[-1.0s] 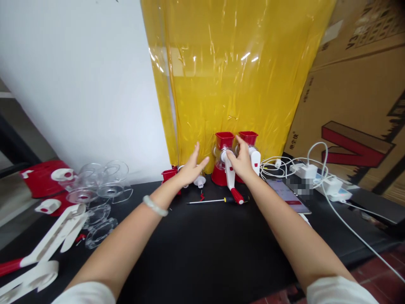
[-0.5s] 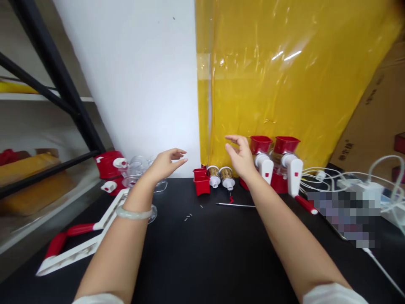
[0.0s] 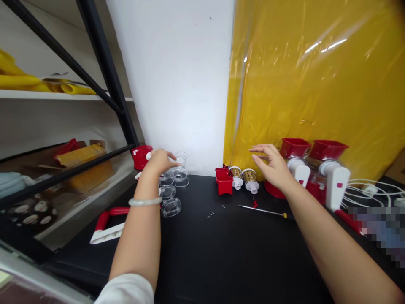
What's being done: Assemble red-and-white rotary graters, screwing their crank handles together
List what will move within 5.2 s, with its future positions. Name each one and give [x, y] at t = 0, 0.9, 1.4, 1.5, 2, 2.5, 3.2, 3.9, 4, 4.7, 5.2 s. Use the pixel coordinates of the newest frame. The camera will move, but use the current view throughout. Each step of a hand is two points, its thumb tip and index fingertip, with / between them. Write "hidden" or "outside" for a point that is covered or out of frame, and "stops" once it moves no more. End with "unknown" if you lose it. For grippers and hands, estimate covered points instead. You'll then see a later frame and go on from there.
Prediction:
clear plastic grater housing: [180, 170] [192, 165] [240, 200] [248, 206] [240, 200] [247, 206] [248, 213] [249, 214] [248, 214] [244, 209] [244, 209]
small clear plastic cover: [171, 208] [171, 208] [171, 208] [171, 208] [171, 208] [171, 208] [171, 208] [186, 209] [190, 200] [248, 167] [245, 181]
left hand: [180, 165]/[174, 162] [191, 161]/[186, 160] [238, 196]/[232, 193] [243, 203]/[240, 201] [238, 197]/[234, 197] [236, 207]/[239, 203] [166, 205]/[166, 200] [182, 209]/[184, 208] [192, 197]/[192, 196] [238, 170]/[232, 170] [230, 163]/[229, 164]
right hand: [253, 157]/[250, 152] [242, 170]/[239, 167] [247, 166]/[240, 154] [243, 175]/[234, 168] [254, 206]/[237, 175] [264, 217]/[247, 188] [260, 217]/[246, 184] [261, 210]/[250, 181] [259, 202]/[249, 175] [246, 182]/[244, 144] [254, 197]/[243, 155]

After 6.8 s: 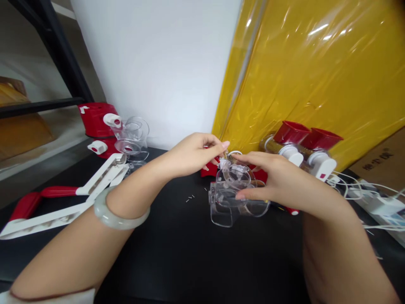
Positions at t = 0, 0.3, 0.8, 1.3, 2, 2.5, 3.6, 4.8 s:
small clear plastic cover: [235, 175] [233, 183] [233, 185] stops
black and yellow screwdriver: [273, 210] [273, 210] [273, 210] [273, 210] [273, 210] [267, 204] [292, 188] [277, 118]
left hand: [232, 146]/[225, 157] [233, 150]/[226, 157] [233, 151]/[226, 157] [232, 152]/[226, 156] [222, 216]/[226, 157] [188, 209]/[185, 202] [176, 204]/[176, 197] [195, 92]/[194, 96]
right hand: [238, 195]/[231, 159] [236, 205]/[228, 170] [234, 214]/[223, 171] [231, 217]/[217, 172] [285, 209]/[274, 194] [278, 206]/[268, 203] [299, 208]/[296, 199] [291, 142]/[284, 129]

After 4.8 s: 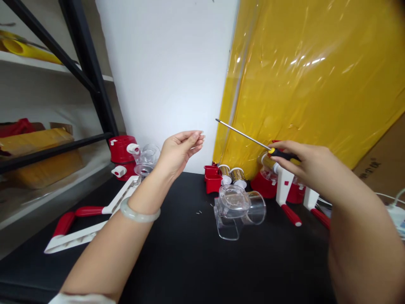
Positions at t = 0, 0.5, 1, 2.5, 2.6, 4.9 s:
clear plastic grater housing: [238, 212] [238, 212] [238, 212] [238, 212] [238, 212] [220, 187]
small clear plastic cover: [234, 200] [234, 200] [234, 200] [234, 200] [234, 200] [230, 184]
black and yellow screwdriver: [259, 144] [257, 158] [255, 161] [250, 163] [250, 162] [300, 174]
small metal screw: [202, 135] [204, 141] [196, 139] [200, 146] [200, 145] [237, 175]
left hand: [201, 131]/[200, 133] [201, 138]/[202, 143] [194, 137]/[195, 143] [201, 141]/[199, 148] [201, 141]/[199, 148] [218, 199]/[222, 177]
right hand: [275, 160]/[270, 150] [271, 171]/[264, 160] [270, 174]/[262, 161] [270, 173]/[261, 162] [269, 174]/[260, 162] [321, 182]/[316, 170]

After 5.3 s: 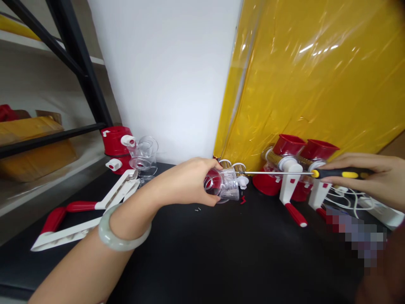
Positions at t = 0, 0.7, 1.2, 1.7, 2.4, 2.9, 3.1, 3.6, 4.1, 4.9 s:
clear plastic grater housing: [220, 185] [220, 186] [220, 187] [219, 188] [216, 195] [224, 207] [222, 206] [216, 203] [210, 202] [194, 192]
small clear plastic cover: [230, 183] [231, 185] [231, 187] [232, 185] [231, 190] [241, 197] [239, 197] [233, 194] [228, 192] [211, 182]
black and yellow screwdriver: [304, 173] [303, 174] [300, 175] [300, 175] [304, 170] [305, 166] [300, 164] [292, 166] [280, 166] [257, 161]
left hand: [217, 199]/[224, 175] [216, 201]/[225, 178] [216, 202]/[224, 179] [219, 200]/[225, 175] [219, 204]/[226, 181] [226, 210]/[242, 170] [225, 210]/[240, 174] [219, 205]/[234, 173] [215, 202]/[231, 172] [200, 190]/[214, 168]
right hand: [329, 183]/[321, 170] [327, 183]/[319, 171] [323, 183]/[316, 172] [323, 184]/[315, 173] [341, 170]/[346, 156] [375, 136]/[349, 148] [358, 151]/[348, 143] [346, 147]/[334, 153] [335, 147]/[319, 154] [298, 149]/[289, 150]

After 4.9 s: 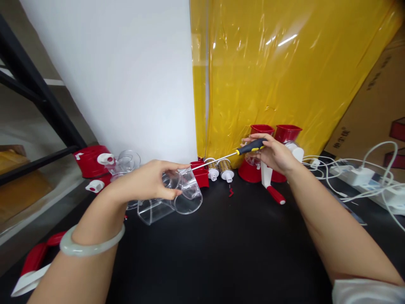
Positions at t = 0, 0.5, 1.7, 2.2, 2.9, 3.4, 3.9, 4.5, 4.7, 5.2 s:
clear plastic grater housing: [174, 196] [177, 196] [175, 197] [175, 196] [186, 188] [188, 180] [188, 179] [187, 177] [175, 168] [172, 169]
small clear plastic cover: [190, 183] [193, 184] [192, 185] [192, 184] [199, 181] [200, 177] [200, 176] [198, 174] [187, 162] [179, 157]
black and yellow screwdriver: [231, 155] [237, 156] [239, 156] [240, 154] [247, 152] [245, 151] [244, 151] [244, 151] [262, 141] [228, 178]
left hand: [180, 193]/[192, 169] [182, 194]/[195, 168] [179, 196]/[195, 169] [178, 197]/[194, 167] [185, 193]/[202, 165] [189, 188]/[202, 163] [188, 186]/[200, 162] [185, 185]/[199, 160] [178, 177]/[183, 145] [180, 171]/[180, 144]
right hand: [261, 138]/[256, 139] [269, 134]/[262, 142] [279, 130]/[266, 143] [274, 140]/[269, 138] [276, 131]/[272, 142] [271, 129]/[274, 145] [269, 130]/[273, 147] [269, 129]/[274, 144] [292, 126]/[294, 132] [243, 153]/[245, 159]

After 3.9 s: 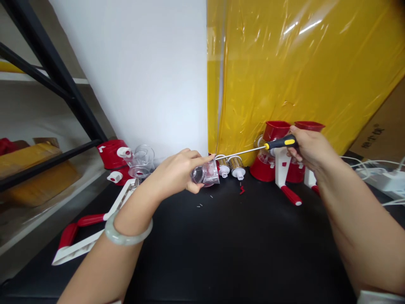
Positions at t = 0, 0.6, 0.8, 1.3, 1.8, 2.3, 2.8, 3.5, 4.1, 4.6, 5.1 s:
clear plastic grater housing: [201, 174] [200, 172] [189, 163] [186, 164] [191, 168] [192, 173] [192, 173] [189, 182] stops
small clear plastic cover: [212, 171] [211, 170] [200, 157] [192, 152] [192, 159] hidden hidden hidden hidden hidden hidden
black and yellow screwdriver: [258, 149] [258, 148] [279, 138] [240, 175] [239, 174] [250, 165] [258, 152] [259, 147] [262, 148] [261, 150] [258, 152]
small metal screw: [211, 197] [211, 197] [211, 197] [211, 197] [209, 196] [209, 187] [205, 170] [204, 160] [203, 162] [203, 164] [202, 165]
left hand: [201, 181]/[213, 158] [198, 180]/[212, 156] [191, 171]/[196, 140] [193, 166]/[194, 140] [199, 172]/[189, 151] [201, 176]/[186, 158] [198, 181]/[183, 160] [208, 163]/[200, 155] [211, 168]/[202, 167] [208, 168]/[203, 167] [205, 170]/[201, 167]
right hand: [287, 126]/[291, 145] [288, 125]/[292, 142] [315, 122]/[317, 129] [258, 150]/[259, 157] [255, 151]/[257, 158] [275, 140]/[272, 147] [292, 134]/[286, 136] [298, 132]/[291, 134] [306, 130]/[299, 133] [305, 129]/[297, 134] [300, 131]/[292, 134]

